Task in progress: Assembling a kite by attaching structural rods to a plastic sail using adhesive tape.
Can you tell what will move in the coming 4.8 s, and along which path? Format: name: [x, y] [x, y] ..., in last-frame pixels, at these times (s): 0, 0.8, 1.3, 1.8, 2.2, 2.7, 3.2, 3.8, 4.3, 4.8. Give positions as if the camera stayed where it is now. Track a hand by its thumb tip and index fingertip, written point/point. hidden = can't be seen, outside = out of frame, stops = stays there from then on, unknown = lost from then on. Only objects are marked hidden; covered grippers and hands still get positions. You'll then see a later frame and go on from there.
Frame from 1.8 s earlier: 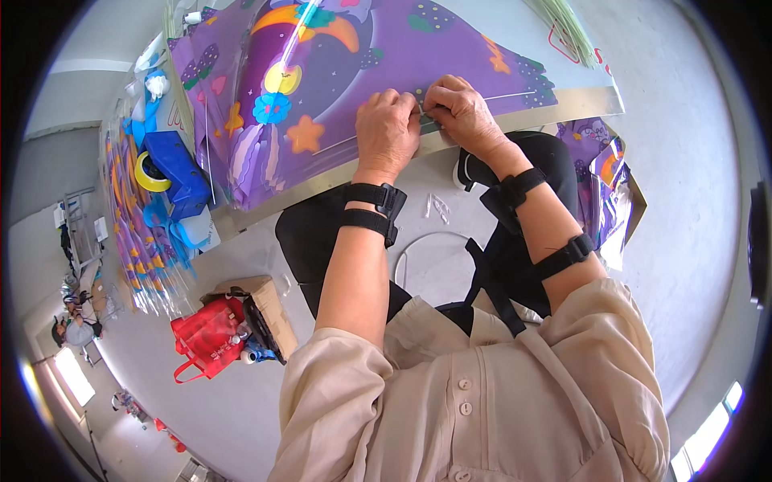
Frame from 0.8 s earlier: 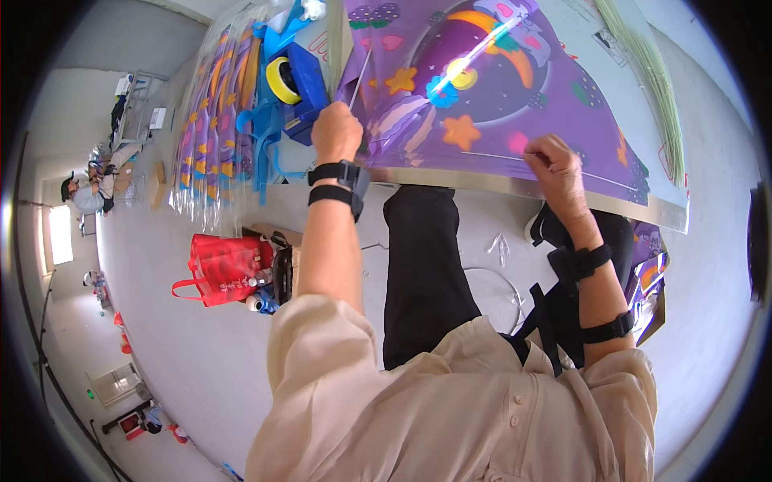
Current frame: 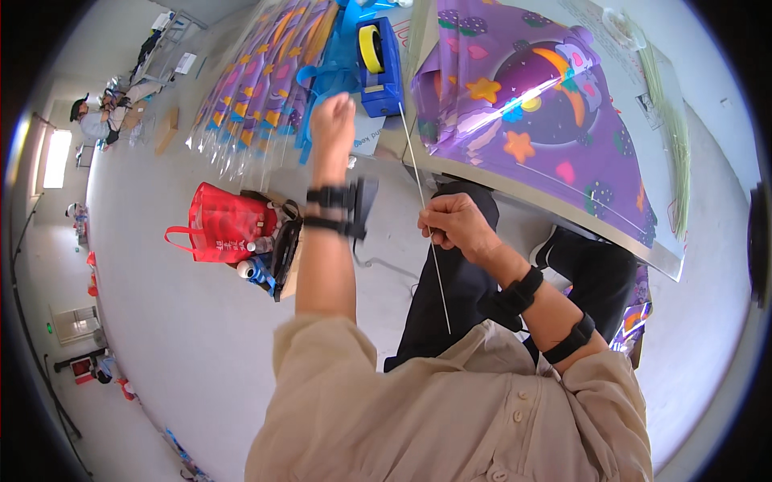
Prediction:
plain thin white rod: [426, 217] [418, 197] [405, 197] [440, 192] [454, 95] [457, 80] stops
long strip of clear tape: hidden [382, 117] [403, 229] [393, 212] [394, 206] [391, 214] [383, 215] [522, 261] [595, 231] [599, 221]
left hand: [351, 98]/[351, 109] [383, 118]/[374, 126] [412, 295]/[410, 301] [398, 307]/[397, 313] [400, 313]/[398, 318] [392, 327]/[389, 332] [380, 333]/[379, 338] [409, 293]/[409, 293] [506, 210]/[515, 202] [512, 179]/[511, 179]
right hand: [422, 215]/[424, 228] [415, 193]/[419, 197] [400, 187]/[404, 188] [435, 171]/[438, 178] [417, 84]/[427, 90] [391, 110]/[393, 114] [385, 116]/[389, 117] [624, 220]/[627, 226] [650, 261]/[652, 260] [653, 256]/[653, 260]

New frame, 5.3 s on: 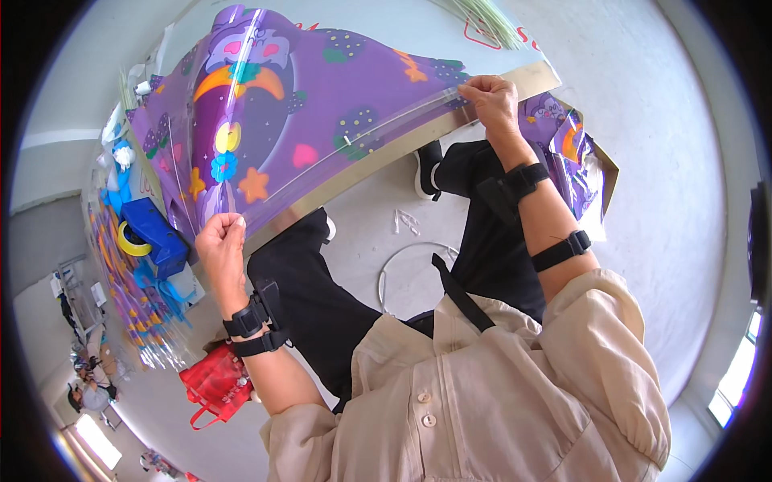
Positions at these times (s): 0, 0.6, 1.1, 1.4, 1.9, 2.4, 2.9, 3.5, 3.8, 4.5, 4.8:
long strip of clear tape: [344, 151] [346, 145] [353, 146] [357, 148] [355, 145] [352, 143] [357, 144] stops
left hand: [239, 218]/[241, 219] [246, 209]/[246, 209] [256, 205]/[255, 202] [261, 198]/[259, 200] [264, 196]/[261, 199] [263, 200]/[259, 201] [263, 201]/[257, 203] [268, 197]/[258, 202] [300, 178]/[289, 164] [226, 238]/[216, 235] [153, 262]/[157, 263]
right hand: [457, 90]/[462, 92] [456, 89]/[465, 92] [459, 89]/[470, 93] [460, 86]/[471, 91] [460, 86]/[471, 91] [458, 89]/[468, 91] [474, 90]/[479, 87] [471, 114]/[464, 84] [399, 154]/[379, 107] [454, 134]/[468, 82] [383, 223]/[370, 203]

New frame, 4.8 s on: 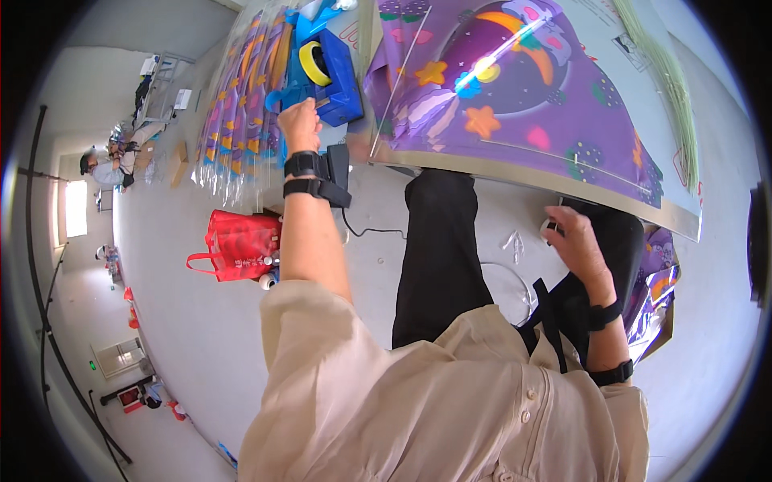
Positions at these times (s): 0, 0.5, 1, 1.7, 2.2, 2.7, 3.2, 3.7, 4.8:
small piece of clear tape: hidden [320, 103] [351, 145] [320, 116] [469, 134] [586, 156] [584, 157] [579, 157] [558, 147]
left hand: [309, 97]/[311, 101] [313, 97]/[309, 104] [328, 129]/[327, 134] [316, 113]/[305, 119] [445, 133]/[443, 130] [565, 146]/[566, 146] [562, 146]/[564, 149] [565, 140]/[564, 149] [549, 150]/[552, 150]
right hand: [547, 235]/[549, 213] [543, 226]/[545, 207] [545, 225]/[549, 206] [549, 222]/[552, 204] [554, 235]/[558, 229] [580, 229]/[587, 234] [583, 209]/[590, 204] [585, 197]/[584, 174] [629, 191]/[628, 191]

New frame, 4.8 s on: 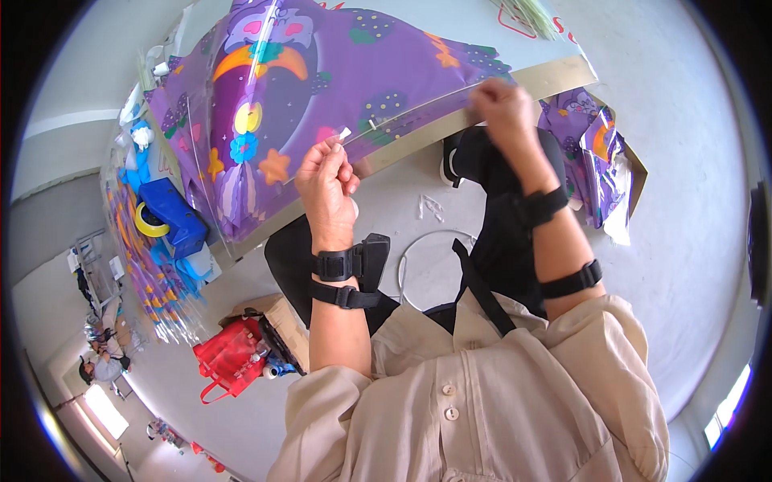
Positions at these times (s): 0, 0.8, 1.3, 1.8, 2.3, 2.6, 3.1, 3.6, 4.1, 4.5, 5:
small piece of clear tape: [345, 133] [368, 139] [353, 144] [368, 131] [369, 131] [368, 131] [367, 132] [372, 132] [376, 132] [374, 132] hidden
left hand: [338, 144]/[342, 141] [361, 149]/[364, 144] [339, 148]/[351, 147] [347, 135]/[363, 138] [349, 134]/[366, 137] [350, 134]/[367, 138] [355, 133]/[371, 136] [367, 136]/[370, 139] [370, 134]/[368, 134] [370, 140]/[372, 141] [418, 93]/[417, 87]
right hand: [471, 97]/[473, 97] [498, 78]/[509, 82] [497, 76]/[506, 83] [412, 167]/[416, 165] [408, 152]/[394, 145] [403, 149]/[384, 137] [403, 151]/[380, 136] [405, 150]/[382, 131] [405, 149]/[385, 128] [404, 149]/[387, 131] [452, 155]/[449, 151]

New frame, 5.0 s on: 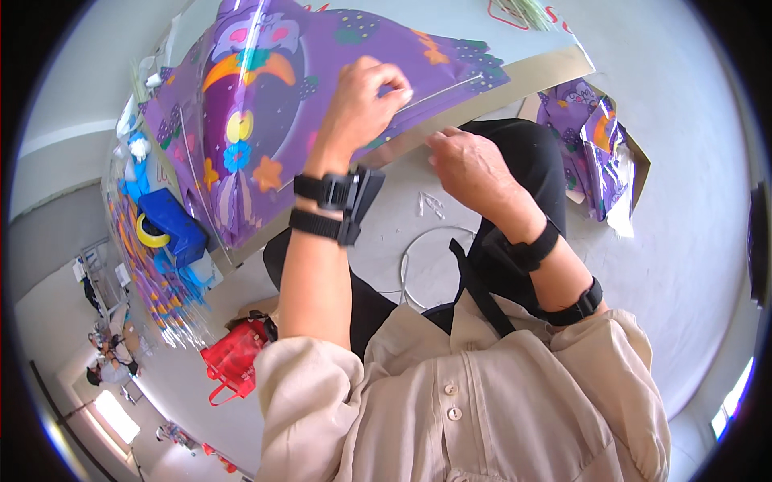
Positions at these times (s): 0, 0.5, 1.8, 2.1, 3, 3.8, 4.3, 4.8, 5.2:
small piece of clear tape: hidden hidden hidden hidden [182, 244] [193, 251] [214, 246] [354, 130] [359, 128]
left hand: [406, 93]/[404, 87] [469, 73]/[466, 71] [470, 70]/[456, 63] [456, 61]/[448, 58] [173, 243]/[175, 246] [190, 250]/[191, 258] [212, 250]/[216, 252] [332, 134]/[353, 137] [337, 129]/[357, 134]
right hand: [444, 155]/[441, 150] [487, 137]/[489, 139] [490, 108]/[489, 90] [485, 104]/[485, 82] [434, 161]/[405, 136] [418, 158]/[403, 146] [424, 156]/[414, 145] [409, 172]/[401, 166] [405, 162]/[392, 154]

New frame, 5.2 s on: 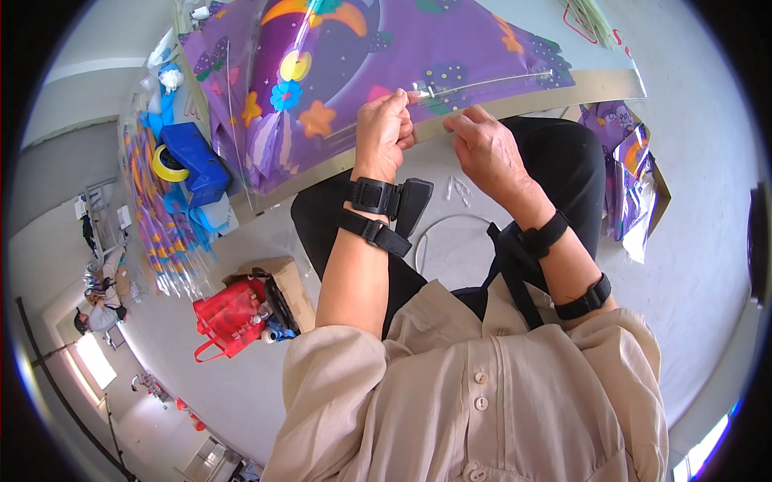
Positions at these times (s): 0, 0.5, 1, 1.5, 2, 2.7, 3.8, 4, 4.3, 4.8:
purple printed kite sail: [347, 72] [347, 72] [347, 72] [347, 72] [347, 72] [352, 62] [307, 12] [298, 56] [304, 66] [302, 56]
left hand: [401, 89]/[420, 98] [402, 91]/[419, 100] [404, 90]/[417, 97] [418, 125]/[422, 91] [414, 125]/[403, 90] [397, 152]/[392, 114] [265, 102]/[259, 108] [237, 111]/[232, 123] [233, 119]/[228, 126] [257, 119]/[244, 112]
right hand: [464, 136]/[453, 125] [458, 125]/[440, 108] [455, 126]/[433, 106] [455, 124]/[435, 108] [468, 112]/[455, 83] [536, 68]/[541, 60] [563, 12]/[562, 21] [571, 14]/[577, 19] [570, 8]/[574, 9] outside/[544, 7]

